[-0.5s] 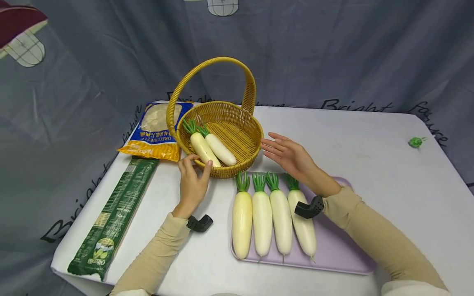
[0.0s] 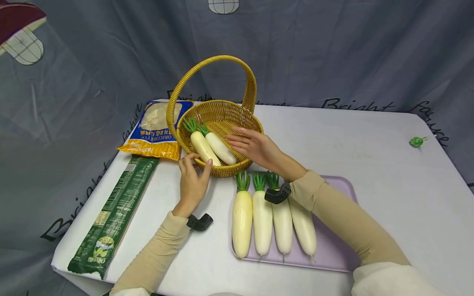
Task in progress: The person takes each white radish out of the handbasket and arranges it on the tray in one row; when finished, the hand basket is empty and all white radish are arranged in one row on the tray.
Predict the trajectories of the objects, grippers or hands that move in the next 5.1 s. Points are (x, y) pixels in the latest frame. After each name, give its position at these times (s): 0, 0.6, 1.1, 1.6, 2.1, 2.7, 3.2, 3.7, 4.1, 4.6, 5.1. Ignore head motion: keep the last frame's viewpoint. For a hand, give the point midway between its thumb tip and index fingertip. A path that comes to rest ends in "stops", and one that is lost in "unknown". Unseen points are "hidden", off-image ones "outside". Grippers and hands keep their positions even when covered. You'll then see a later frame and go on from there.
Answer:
white radish with green leaves: (220, 147) (220, 147) (220, 148) (219, 149) (219, 148) (218, 147) (217, 145) (219, 138) (241, 128) (299, 146) (331, 202)
right hand: (242, 128) (220, 130) (225, 138) (226, 145) (224, 143) (219, 143) (219, 139) (224, 131) (248, 119) (309, 141) (339, 197)

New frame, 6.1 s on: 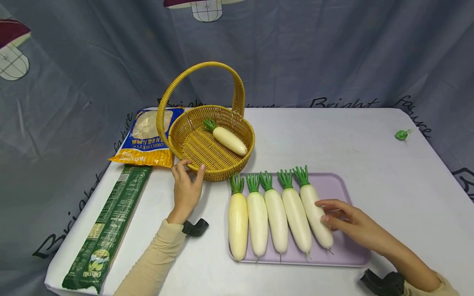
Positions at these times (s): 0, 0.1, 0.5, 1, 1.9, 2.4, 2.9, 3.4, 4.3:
cream-white radish with green leaves: (230, 141) (230, 141) (230, 141) (230, 141) (230, 141) (226, 139) (224, 139) (216, 143) (213, 133)
right hand: (324, 212) (326, 210) (324, 198) (301, 174) (243, 123) (232, 131) (234, 134) (225, 136) (234, 125)

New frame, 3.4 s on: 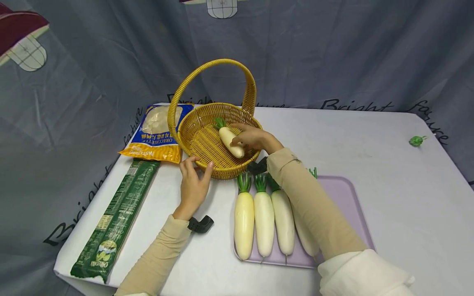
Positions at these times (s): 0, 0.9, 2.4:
cream-white radish with green leaves: (231, 141) (237, 130) (345, 221)
right hand: (234, 135) (244, 124) (351, 217)

